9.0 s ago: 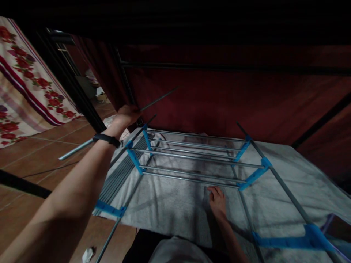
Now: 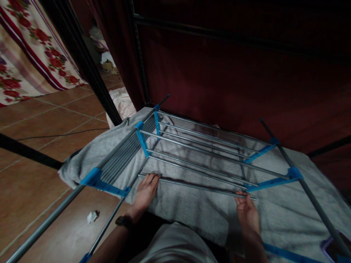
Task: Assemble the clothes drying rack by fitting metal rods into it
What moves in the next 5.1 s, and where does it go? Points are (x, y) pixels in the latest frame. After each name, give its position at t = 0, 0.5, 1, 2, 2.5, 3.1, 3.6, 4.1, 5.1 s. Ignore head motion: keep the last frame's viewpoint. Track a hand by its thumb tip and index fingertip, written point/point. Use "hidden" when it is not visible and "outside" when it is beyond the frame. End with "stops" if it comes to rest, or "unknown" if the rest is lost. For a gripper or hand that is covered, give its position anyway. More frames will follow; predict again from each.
left hand: (156, 182)/(161, 177) (160, 182)/(163, 177) (161, 184)/(166, 178) (161, 184)/(166, 178) (162, 183)/(166, 179) (164, 183)/(167, 179) stops

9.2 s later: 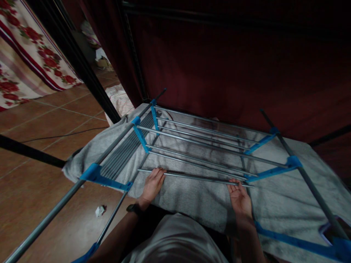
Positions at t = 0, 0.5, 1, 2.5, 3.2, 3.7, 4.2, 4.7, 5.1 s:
silver metal rod: (196, 178) (195, 178) (195, 177) (195, 177) (195, 177) (195, 177) (193, 175) (189, 172) (191, 170)
left hand: (165, 175)/(167, 173) (164, 174)/(166, 171) (163, 174)/(166, 171) (163, 174)/(165, 171) (162, 174)/(165, 171) (160, 174)/(163, 171) (158, 172)/(161, 170) (156, 170)/(159, 168) (159, 171)/(161, 168)
right hand: (239, 184)/(238, 183) (239, 183)/(238, 183) (240, 183)/(238, 183) (239, 185)/(238, 183) (240, 183)/(238, 182) (239, 184)/(239, 182) (239, 180)/(238, 180) (239, 178)/(240, 179) (244, 174)/(244, 174)

